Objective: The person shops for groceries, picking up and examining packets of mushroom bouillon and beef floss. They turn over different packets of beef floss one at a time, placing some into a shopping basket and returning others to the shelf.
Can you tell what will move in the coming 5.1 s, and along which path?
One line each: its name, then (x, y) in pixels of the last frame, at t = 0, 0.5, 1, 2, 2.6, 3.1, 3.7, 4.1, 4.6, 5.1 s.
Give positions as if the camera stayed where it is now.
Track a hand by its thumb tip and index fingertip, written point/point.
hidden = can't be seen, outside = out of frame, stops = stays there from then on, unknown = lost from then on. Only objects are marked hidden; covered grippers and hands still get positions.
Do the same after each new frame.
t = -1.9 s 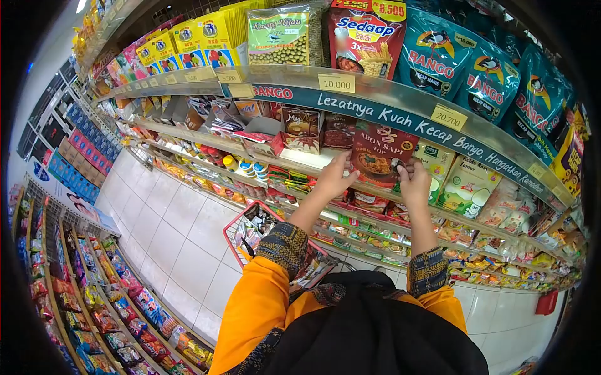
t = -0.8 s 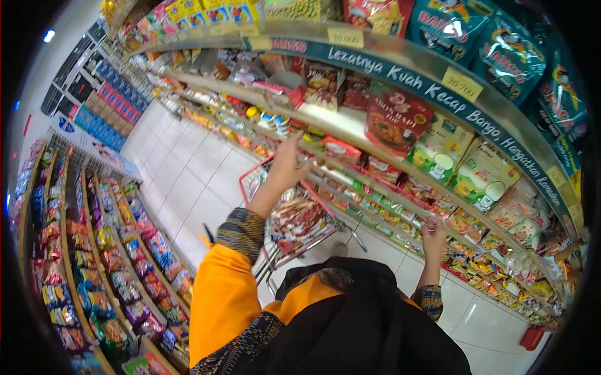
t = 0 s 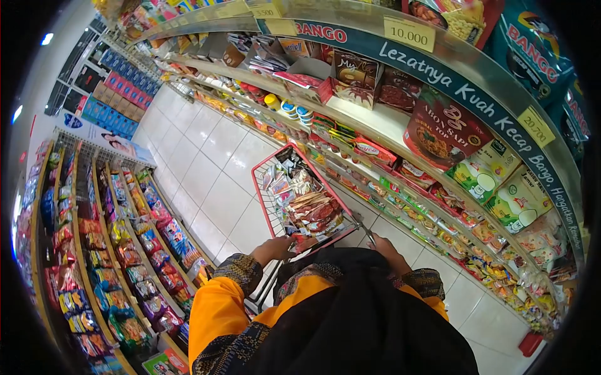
dark red Abon Sapi Top pouch: (444, 131) (444, 131) (444, 131) (444, 131) (444, 131) (444, 131) (444, 131) (444, 131) (438, 131) (418, 144)
Ratu abon sapi beef floss packet: hidden (282, 185) (263, 172) (275, 158) (391, 187) (406, 229) (323, 189) (310, 141) (319, 128) (293, 147)
left hand: (296, 256)/(294, 240) (286, 200)/(283, 192) (268, 184)/(257, 172) (247, 144)/(257, 154) (351, 155)/(363, 169) (379, 224)/(387, 211) (300, 195)/(314, 181) (287, 161)/(295, 142) (290, 149)/(299, 128) (271, 157)/(279, 136)
right hand: (368, 244)/(369, 233) (327, 217)/(329, 207) (297, 183)/(303, 177) (309, 188)/(316, 176) (421, 227)/(419, 219) (384, 247)/(405, 228) (320, 208)/(333, 187) (338, 163)/(350, 155) (389, 133)/(394, 118) (357, 104)/(390, 75)

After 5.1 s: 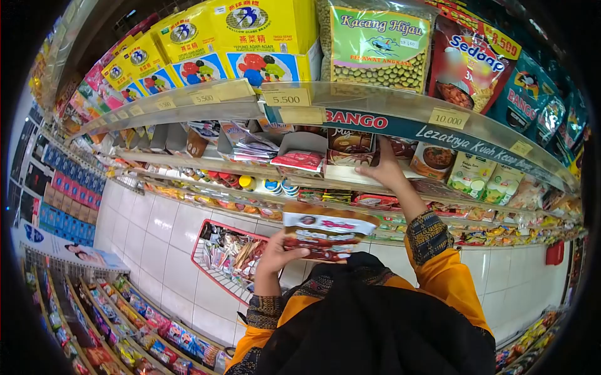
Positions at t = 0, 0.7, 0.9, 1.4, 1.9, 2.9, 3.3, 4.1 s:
dark red Abon Sapi Top pouch: (434, 189) (434, 189) (434, 189) (434, 189) hidden hidden hidden (442, 166)
Ratu abon sapi beef floss packet: (325, 234) (282, 230) (279, 231) (318, 227) (414, 185) (447, 172) (428, 162) (393, 153)
bunch of brown My Vla sachets: (351, 146) (354, 153) (354, 159) (348, 161) stops
left hand: (308, 252)/(304, 229) (281, 252)/(274, 237) (278, 253)/(271, 239) (311, 250)/(309, 232) (401, 205)/(393, 189) (389, 132)/(384, 125) (388, 138)/(395, 136) (404, 156)/(393, 143)
right hand: (359, 168)/(380, 131) (359, 168)/(378, 129) (356, 175)/(375, 137) (382, 206)/(389, 176) (435, 185)/(433, 176) (460, 179)/(465, 169) (430, 156)/(441, 144) (431, 168)/(453, 155)

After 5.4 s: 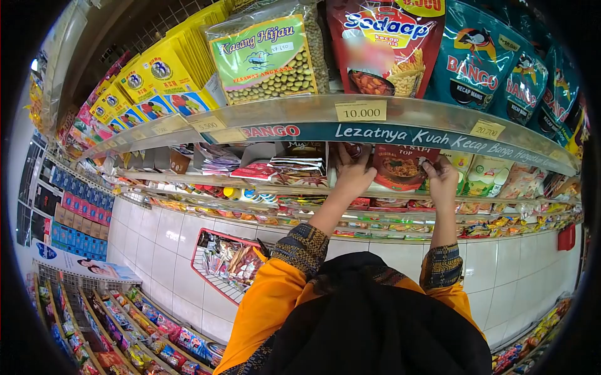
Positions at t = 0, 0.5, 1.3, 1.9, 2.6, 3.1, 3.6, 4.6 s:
Ratu abon sapi beef floss packet: hidden hidden hidden hidden (244, 260) (248, 256) (240, 254) (260, 222)
left hand: (375, 169)/(365, 145) (381, 177)/(375, 165) (380, 182)/(374, 165) (278, 245)/(273, 237) (235, 272)/(230, 269) (252, 261)/(240, 251) (246, 260)/(240, 257) (243, 234)/(244, 221)
right hand: (426, 164)/(428, 159) (428, 168)/(432, 161) (425, 187)/(431, 179) (431, 225)/(436, 219) (398, 287)/(403, 282) (406, 329)/(409, 327) (400, 294)/(406, 289) (358, 211)/(367, 197)

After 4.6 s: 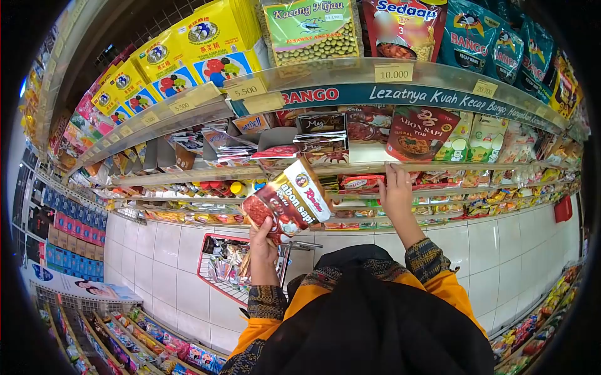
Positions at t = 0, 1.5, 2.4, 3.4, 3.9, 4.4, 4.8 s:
Ratu abon sapi beef floss packet: (287, 202) (290, 206) (398, 184) (373, 124) (378, 125) (379, 129) (376, 133)
left hand: (269, 218)/(267, 206) (266, 225)/(269, 209) (355, 193)/(360, 189) (382, 153)/(382, 130) (377, 140)/(388, 119) (371, 138)/(369, 117) (382, 151)/(370, 124)
right hand: (380, 182)/(388, 167) (391, 159)/(388, 144) (415, 167)/(412, 164) (392, 93)/(392, 87) (403, 96)/(402, 90) (390, 119)/(387, 111) (381, 128)/(376, 116)

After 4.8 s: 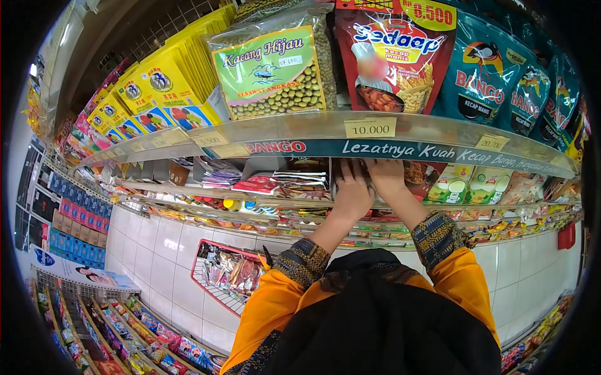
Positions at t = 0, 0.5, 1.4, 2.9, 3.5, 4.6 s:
Ratu abon sapi beef floss packet: (363, 171) (349, 169) (359, 153) stops
Ratu abon sapi beef floss packet: hidden hidden (235, 274) (238, 269) (238, 282) (358, 354)
left hand: (369, 188)/(359, 159) (357, 208)/(352, 182) (194, 282)/(192, 279) (251, 278)/(245, 275) (233, 279)/(229, 271) (338, 337)/(333, 319)
right hand: (370, 165)/(366, 151) (362, 167)/(360, 153) (361, 169)/(355, 157) (423, 294)/(423, 287) (373, 273)/(373, 264) (360, 335)/(359, 319)

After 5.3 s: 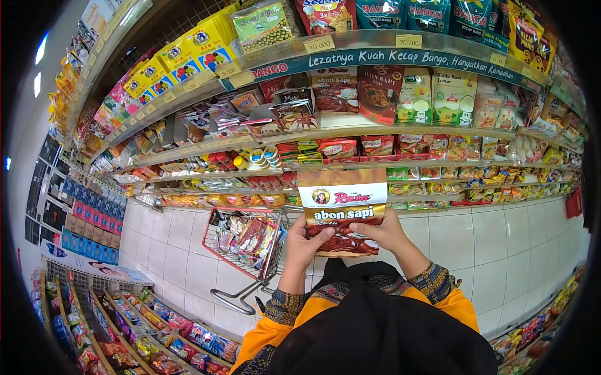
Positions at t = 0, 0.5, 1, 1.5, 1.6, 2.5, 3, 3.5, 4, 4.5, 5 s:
Ratu abon sapi beef floss packet: (343, 212) (339, 207) (342, 207) (340, 207) (340, 207) (325, 158) (351, 100) (332, 96) (327, 91) (331, 92) (332, 91)
right hand: (353, 226)/(350, 215) (351, 218)/(349, 211) (354, 216)/(351, 209) (358, 207)/(354, 203) (359, 206)/(356, 203) (344, 179)/(348, 169) (363, 110)/(372, 100) (341, 95)/(355, 84) (347, 100)/(353, 82) (341, 97)/(346, 87) (348, 102)/(351, 94)

